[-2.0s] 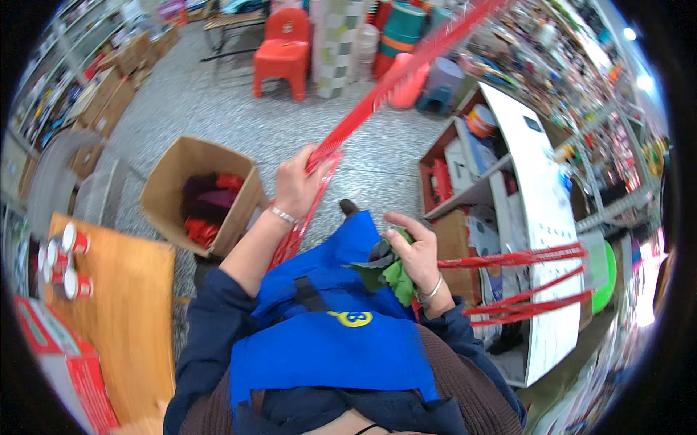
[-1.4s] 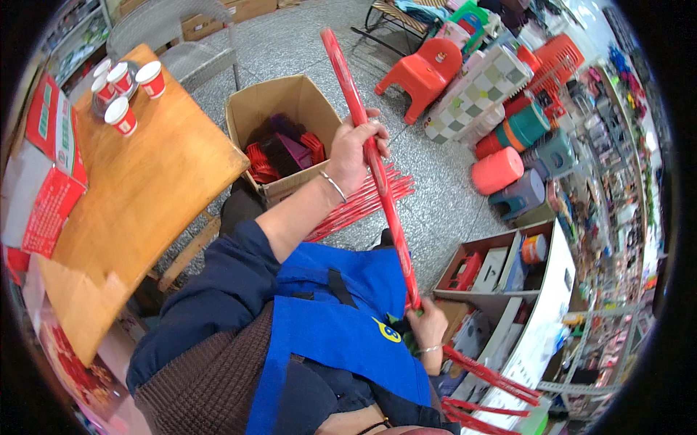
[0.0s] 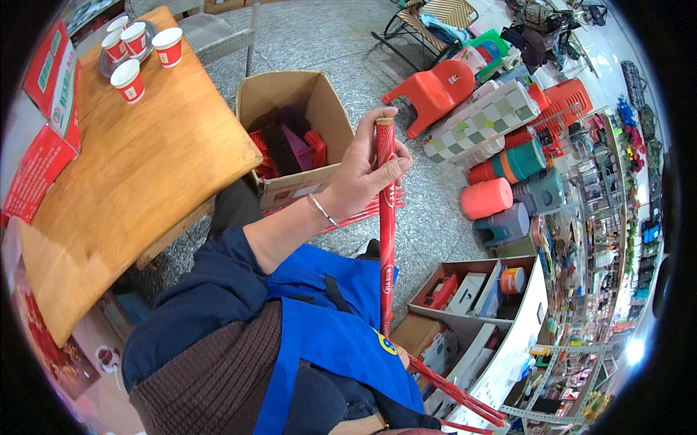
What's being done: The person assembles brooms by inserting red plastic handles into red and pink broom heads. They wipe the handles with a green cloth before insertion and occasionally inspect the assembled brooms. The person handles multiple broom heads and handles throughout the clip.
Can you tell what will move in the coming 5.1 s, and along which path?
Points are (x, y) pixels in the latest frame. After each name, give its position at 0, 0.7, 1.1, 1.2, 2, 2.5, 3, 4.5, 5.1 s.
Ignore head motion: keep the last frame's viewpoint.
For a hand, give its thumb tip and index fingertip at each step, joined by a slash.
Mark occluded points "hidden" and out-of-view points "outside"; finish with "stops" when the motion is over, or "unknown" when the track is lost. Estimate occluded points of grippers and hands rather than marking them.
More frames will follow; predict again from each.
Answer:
red broom handle: (387, 283) (358, 298) (373, 275) (371, 279) (369, 284) (367, 282) (365, 278) (370, 268) (372, 266)
green and grey cloth: hidden hidden (369, 339) (371, 336) (382, 325) (388, 320) (379, 324) (371, 331) (377, 329)
pink broom head with dark bristles: (290, 149) (290, 149) (290, 149) (290, 149) (296, 156) (283, 167) (271, 159) (347, 250) (342, 254)
left hand: (405, 162)/(394, 112) (338, 151)/(342, 153) (308, 234)/(317, 221) (298, 241)/(304, 233) (299, 155)/(300, 153) (287, 160)/(292, 153) (280, 151)/(278, 150) (356, 238)/(359, 234) (351, 237)/(355, 233)
right hand: (379, 347)/(383, 348) (351, 325)/(360, 308) (367, 300)/(365, 296) stops

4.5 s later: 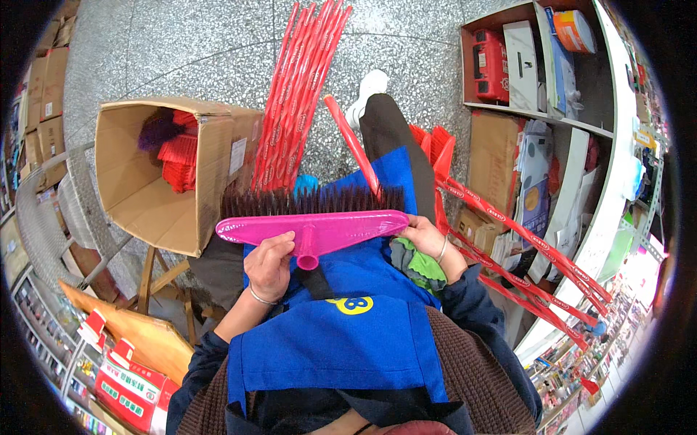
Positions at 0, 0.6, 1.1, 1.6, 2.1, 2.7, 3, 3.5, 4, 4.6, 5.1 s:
red broom handle: (368, 174) (369, 170) (360, 172) (335, 176) (326, 181) (319, 184) (315, 183) (338, 170) (389, 203) (387, 195) (394, 176)
green and grey cloth: (418, 263) (422, 264) (416, 264) (402, 264) (388, 265) (383, 265) (384, 264) (405, 273) (423, 267) (425, 260) (429, 276)
pink broom head with dark bristles: (311, 223) (315, 216) (313, 220) (304, 226) (296, 236) (285, 234) (285, 231) (298, 236) (289, 263) (268, 274) (244, 351)
left hand: (292, 246)/(288, 243) (289, 240)/(286, 237) (282, 245)/(282, 243) (257, 260)/(264, 254) (250, 272)/(252, 264) (241, 272)/(240, 269) (241, 271)/(240, 268) (249, 275)/(251, 269) (260, 288)/(261, 289) (273, 286)/(268, 283) (270, 315)/(273, 317)
right hand: (394, 229)/(386, 223) (397, 232)/(388, 225) (388, 232)/(381, 228) (373, 234)/(365, 231) (361, 237)/(358, 229) (357, 241)/(351, 229) (356, 240)/(350, 228) (379, 243)/(375, 235) (400, 235)/(395, 230) (401, 228)/(396, 225) (402, 234)/(398, 232)

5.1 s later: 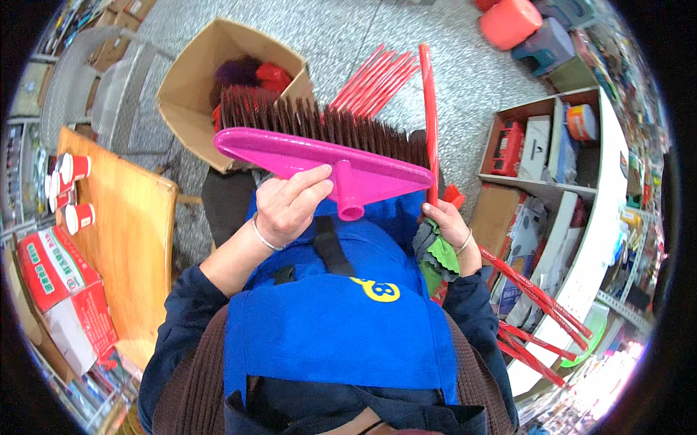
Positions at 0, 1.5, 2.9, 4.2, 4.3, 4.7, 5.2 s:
red broom handle: (432, 158) (468, 167) (482, 168) (378, 219) (377, 216) (372, 216) (369, 223)
green and grey cloth: (436, 257) (438, 265) (438, 288) (401, 300) (401, 299) (400, 296) (396, 298)
pink broom head with dark bristles: (325, 152) (323, 191) (292, 122) (204, 55) (204, 49) (204, 46) (197, 50)
left hand: (317, 191)/(327, 184) (320, 249)/(329, 247) (262, 149)/(297, 149) (215, 47)/(253, 38) (213, 42)/(252, 32) (217, 42)/(259, 33) (213, 46)/(256, 37)
right hand: (424, 207)/(420, 209) (441, 211)/(438, 206) (444, 222)/(463, 216) (393, 277)/(402, 250) (391, 277)/(400, 251) (387, 274)/(398, 250) (386, 276)/(397, 251)

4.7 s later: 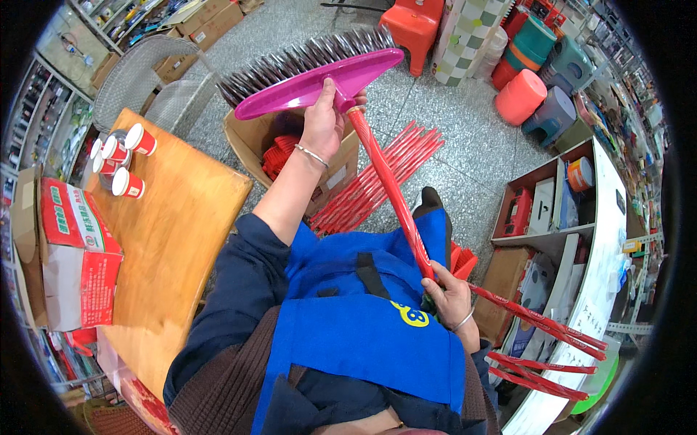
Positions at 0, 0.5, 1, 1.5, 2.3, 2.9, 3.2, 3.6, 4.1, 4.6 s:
red broom handle: (412, 234) (410, 236) (412, 237) (414, 234) (397, 218) (395, 216) (395, 205) (399, 224) (400, 223) (406, 235)
green and grey cloth: (431, 304) (429, 303) (428, 303) (428, 299) (425, 300) (432, 291) (445, 268) (434, 301) (423, 307) (435, 296)
pink broom head with dark bristles: (315, 78) (311, 80) (310, 79) (314, 82) (291, 70) (297, 65) (305, 70) (313, 76) (326, 105) (345, 109)
left hand: (326, 79)/(353, 82) (325, 80)/(351, 84) (327, 82)/(351, 86) (338, 89)/(358, 93) (315, 74)/(340, 81) (314, 73)/(347, 79) (336, 83)/(361, 90) (336, 91)/(366, 101) (363, 122)/(377, 129) (361, 124)/(393, 136)
right hand: (422, 283)/(431, 264) (422, 282)/(431, 262) (423, 281)/(431, 261) (423, 276)/(432, 256) (393, 253)/(404, 231) (397, 256)/(395, 237) (397, 238)/(412, 213) (406, 264)/(399, 235) (396, 254)/(411, 224) (401, 262)/(395, 251)

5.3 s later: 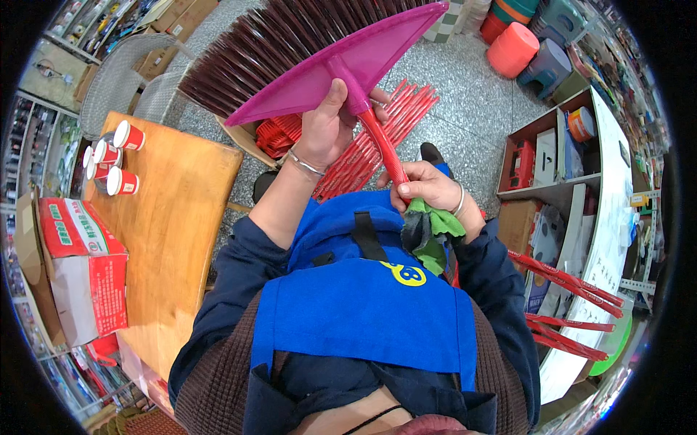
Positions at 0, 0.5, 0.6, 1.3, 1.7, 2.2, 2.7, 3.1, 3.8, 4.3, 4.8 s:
red broom handle: (396, 174) (390, 163) (392, 164) (383, 161) (394, 180) (404, 174) (396, 182) (383, 167) (394, 173) (392, 181) (391, 175)
green and grey cloth: (430, 234) (423, 227) (428, 225) (423, 226) (418, 240) (428, 236) (430, 240) (418, 235) (409, 235) (424, 252) (414, 251)
pink broom head with dark bristles: (321, 60) (309, 75) (319, 65) (307, 71) (260, 62) (240, 61) (260, 63) (258, 80) (267, 82) (274, 64) (262, 64)
left hand: (335, 76)/(372, 88) (341, 83)/(371, 95) (335, 82)/(372, 94) (332, 92)/(364, 105) (297, 65)/(322, 71) (281, 57)/(306, 61) (296, 67)/(329, 72) (311, 77)/(331, 82) (310, 81)/(334, 84) (307, 80)/(339, 81) (308, 73)/(338, 78)
right hand: (394, 187)/(380, 186) (386, 180)/(382, 174) (393, 180)/(376, 177) (383, 182)/(375, 175) (397, 210)/(410, 183) (419, 209)/(429, 193) (404, 220)/(411, 202) (390, 198)/(402, 186) (392, 192)/(402, 182) (396, 203)/(402, 210) (386, 196)/(393, 179)

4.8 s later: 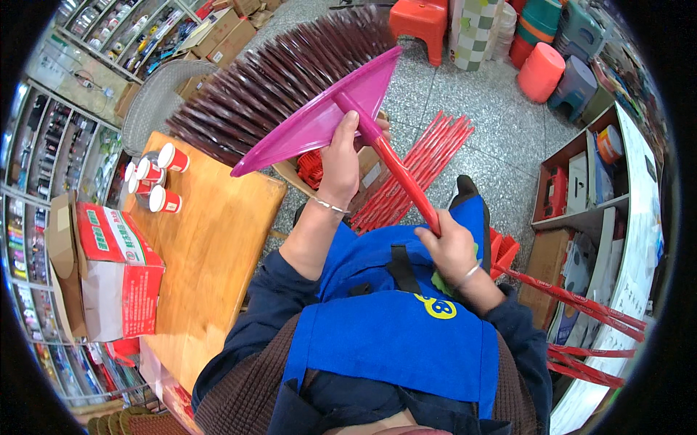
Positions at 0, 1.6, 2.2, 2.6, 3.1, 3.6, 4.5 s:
red broom handle: (426, 210) (431, 214) (431, 209) (430, 218) (433, 225) (420, 206) (427, 220)
green and grey cloth: (445, 283) (456, 284) (446, 284) (460, 286) (469, 282) (439, 276) (463, 279)
pink broom head with dark bristles: (305, 103) (328, 99) (316, 111) (319, 108) (344, 98) (322, 111) (323, 110)
left hand: (348, 113)/(376, 118) (358, 117)/(389, 119) (372, 120)/(393, 126) (366, 126)/(392, 131) (368, 126)/(403, 134) (360, 124)/(386, 133) (366, 130)/(394, 134)
right hand: (421, 230)/(428, 214) (425, 241)/(425, 227) (425, 226)/(437, 214) (423, 245)/(423, 231) (432, 257)/(422, 250) (418, 226)/(428, 201) (423, 249)/(420, 241)

